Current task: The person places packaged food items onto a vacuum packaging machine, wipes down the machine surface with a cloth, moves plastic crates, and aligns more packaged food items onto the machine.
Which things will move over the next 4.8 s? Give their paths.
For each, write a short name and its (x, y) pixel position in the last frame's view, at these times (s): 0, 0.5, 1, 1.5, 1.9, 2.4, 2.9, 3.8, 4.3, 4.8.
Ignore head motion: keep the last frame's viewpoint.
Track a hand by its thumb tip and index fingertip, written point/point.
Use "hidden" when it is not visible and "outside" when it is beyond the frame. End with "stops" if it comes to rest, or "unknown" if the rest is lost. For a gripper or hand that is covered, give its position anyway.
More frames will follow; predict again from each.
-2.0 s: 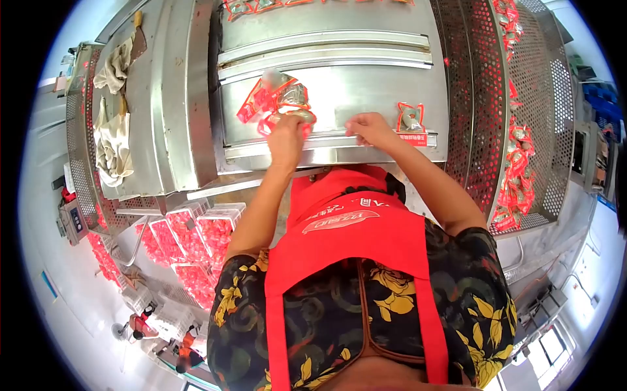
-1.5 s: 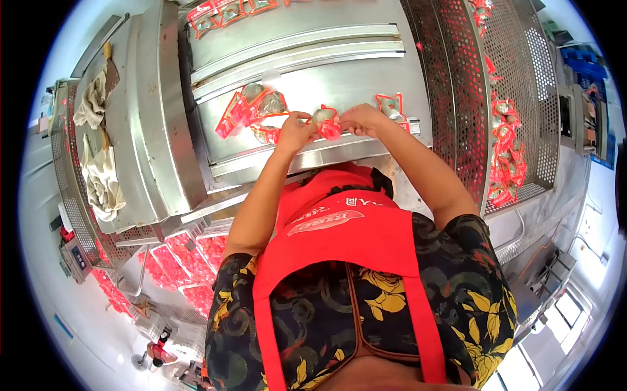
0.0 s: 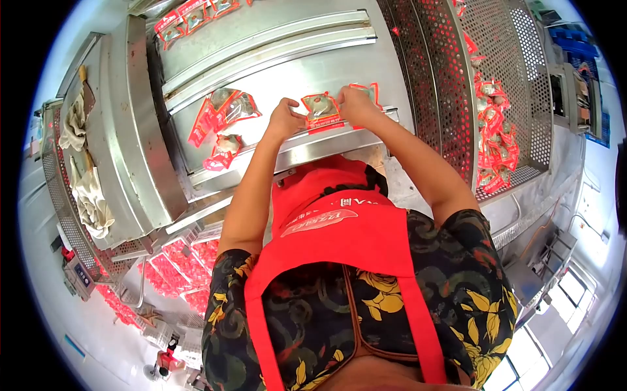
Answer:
red food packet: (238, 107) (238, 107) (242, 113) (279, 114) (280, 111) (283, 118) (287, 122) stops
red food packet: (223, 152) (223, 152) (223, 152) (223, 152) (223, 152) (223, 152) (223, 144) (246, 128) (244, 137) (238, 144)
left hand: (307, 123)/(300, 106) (287, 134)/(282, 127) (234, 149)/(234, 145) (261, 124)/(256, 113) (266, 126)/(260, 111) (266, 142)/(261, 129) (219, 149)/(216, 145) (238, 136)/(236, 125) (237, 148)/(236, 135) (199, 136)/(192, 129)
right hand: (342, 108)/(343, 100) (339, 135)/(342, 132) (248, 112)/(249, 114) (290, 120)/(290, 117) (297, 115)/(297, 104) (294, 142)/(293, 137) (243, 146)/(247, 149) (270, 130)/(268, 120) (266, 138)/(266, 120) (253, 157)/(257, 150)

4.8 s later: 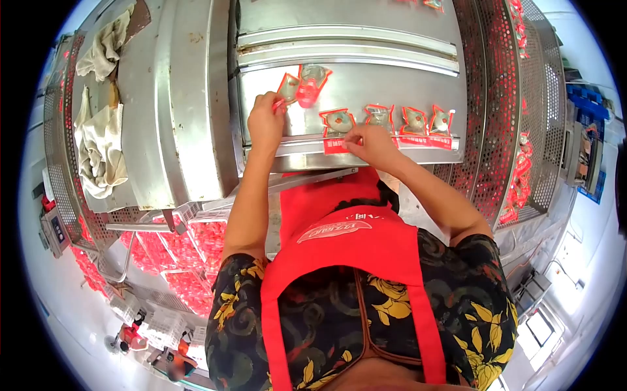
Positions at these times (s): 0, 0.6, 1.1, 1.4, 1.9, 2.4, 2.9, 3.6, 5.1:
red food packet: (286, 91) (286, 114) (296, 124) (294, 120) (298, 126) (308, 129) stops
red food packet: (312, 83) (312, 83) (312, 83) (312, 83) (312, 83) (308, 86) (276, 107) (272, 120) (270, 137)
left hand: (284, 107)/(278, 96) (271, 122)/(264, 112) (277, 131)/(276, 119) (277, 121)/(274, 110) (281, 135)/(280, 125) (294, 95)/(291, 95) (266, 110)/(268, 107) (252, 131)/(244, 123) (239, 223)/(238, 211)
right hand: (347, 148)/(349, 141) (303, 117)/(304, 110) (320, 130)/(318, 117) (312, 122)/(315, 107) (319, 136)/(317, 122) (327, 137)/(326, 132) (290, 101)/(299, 92) (292, 121)/(292, 108) (310, 157)/(306, 147)

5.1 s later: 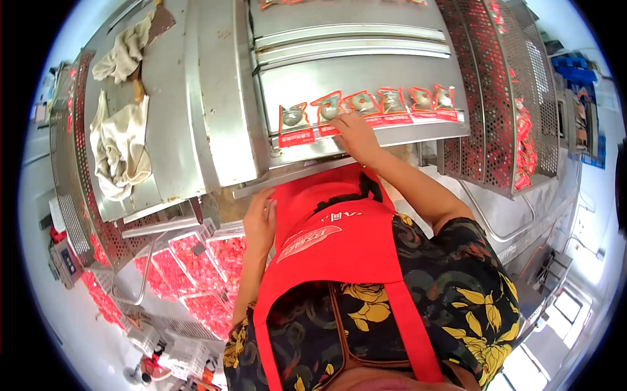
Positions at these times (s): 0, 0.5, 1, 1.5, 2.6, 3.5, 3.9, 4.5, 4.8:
steel vacuum machine lid: (176, 108) (176, 108) (176, 108) (176, 108) (176, 108) (176, 108) (173, 104) (179, 90) (179, 101)
left hand: (274, 203)/(273, 191) (275, 212)/(273, 201) (313, 214)/(311, 203) (329, 219)/(322, 211) (313, 238)/(308, 229) (156, 252)/(140, 240) (137, 232)/(135, 223) (141, 232)/(137, 227) (148, 259)/(145, 257)
right hand: (337, 134)/(333, 124) (407, 128)/(403, 121) (436, 127)/(436, 121) (466, 124)/(464, 120) (408, 129)/(405, 123) (338, 148)/(338, 143) (357, 193)/(357, 188) (432, 383)/(446, 362) (425, 336)/(408, 303)

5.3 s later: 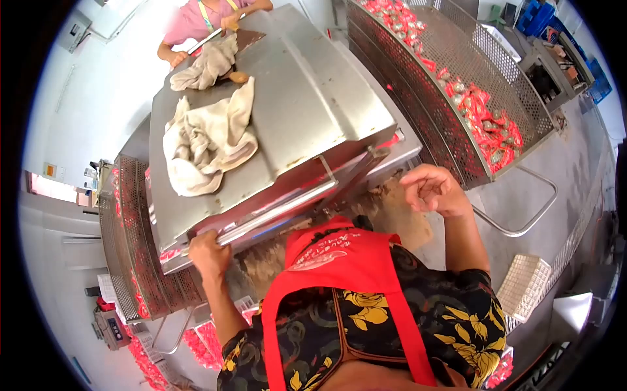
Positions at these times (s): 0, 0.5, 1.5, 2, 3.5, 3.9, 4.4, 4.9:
steel vacuum machine lid: (269, 122) (272, 144) (275, 136) stops
left hand: (223, 241)/(218, 237) (240, 229)/(238, 221) (195, 286)/(197, 285) (141, 272)/(143, 270) (118, 319)/(131, 325) (112, 309)/(123, 313) (102, 289)/(112, 293) (145, 264)/(149, 260)
right hand: (434, 208)/(401, 181) (297, 216)/(287, 207) (242, 260)/(244, 252) (154, 288)/(160, 276) (120, 308)/(107, 306) (117, 307)/(108, 305) (110, 282)/(103, 278) (155, 237)/(153, 237)

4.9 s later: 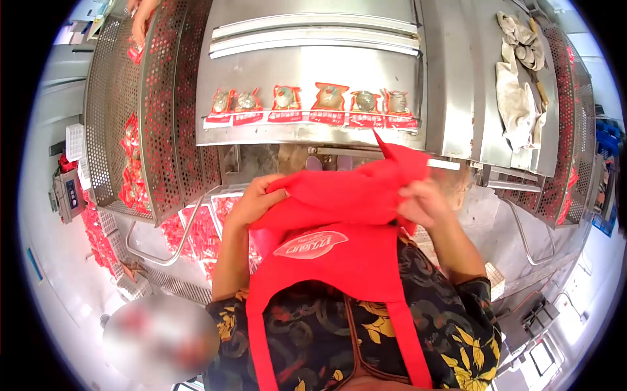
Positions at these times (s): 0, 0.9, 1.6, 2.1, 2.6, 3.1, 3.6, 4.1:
bunch of sealed red food packets: (309, 105) (301, 101) (301, 102) (164, 95) (113, 178) (118, 148) hidden hidden
left hand: (290, 197)/(294, 185) (256, 106)/(245, 88) (289, 76)/(298, 84) (141, 105)/(166, 77) (107, 194)/(110, 184) (121, 163)/(112, 152) (141, 156)/(138, 145) (175, 172)/(161, 161)
right hand: (402, 183)/(387, 175) (352, 102)/(363, 84) (310, 76)/(319, 82) (170, 54)/(186, 48) (107, 172)/(115, 155) (125, 177)/(112, 162) (246, 139)/(249, 127) (545, 130)/(550, 127)

